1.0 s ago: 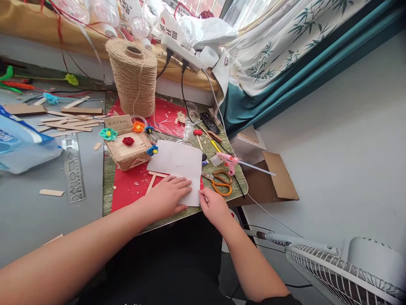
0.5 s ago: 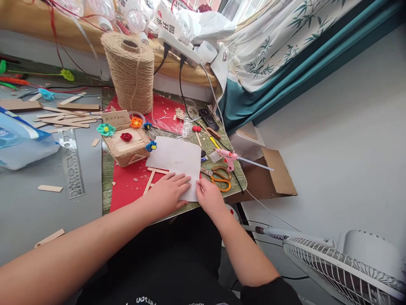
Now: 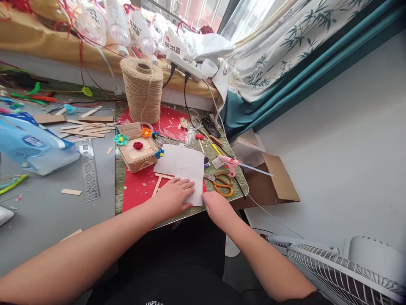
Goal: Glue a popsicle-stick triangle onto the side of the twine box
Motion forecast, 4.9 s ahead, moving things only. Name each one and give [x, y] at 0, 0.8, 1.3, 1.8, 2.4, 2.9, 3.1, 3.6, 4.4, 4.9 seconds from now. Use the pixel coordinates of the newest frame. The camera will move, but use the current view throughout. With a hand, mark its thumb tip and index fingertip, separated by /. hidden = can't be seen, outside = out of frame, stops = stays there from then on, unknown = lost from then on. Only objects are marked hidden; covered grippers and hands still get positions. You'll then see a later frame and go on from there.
white paper sheet with a cut-out corner: [185, 169] [184, 166] [184, 166] [190, 170] [196, 180] [197, 176] [193, 171] [192, 171] [189, 171] [188, 166]
left hand: [191, 205]/[195, 192] [199, 198]/[200, 192] [194, 186]/[191, 188] [195, 202]/[197, 193] [205, 206]/[203, 194] [187, 175]/[185, 178] [187, 188]/[189, 187] [171, 174]/[174, 172] [153, 183]/[156, 181] [151, 209]/[159, 199]
right hand: [204, 194]/[202, 197] [202, 192]/[202, 196] [202, 193]/[199, 195] [201, 204]/[204, 207] [211, 206]/[206, 206] [212, 177]/[210, 181] [216, 179]/[212, 183] [211, 185]/[208, 186] [209, 189]/[207, 188] [197, 195]/[192, 194]

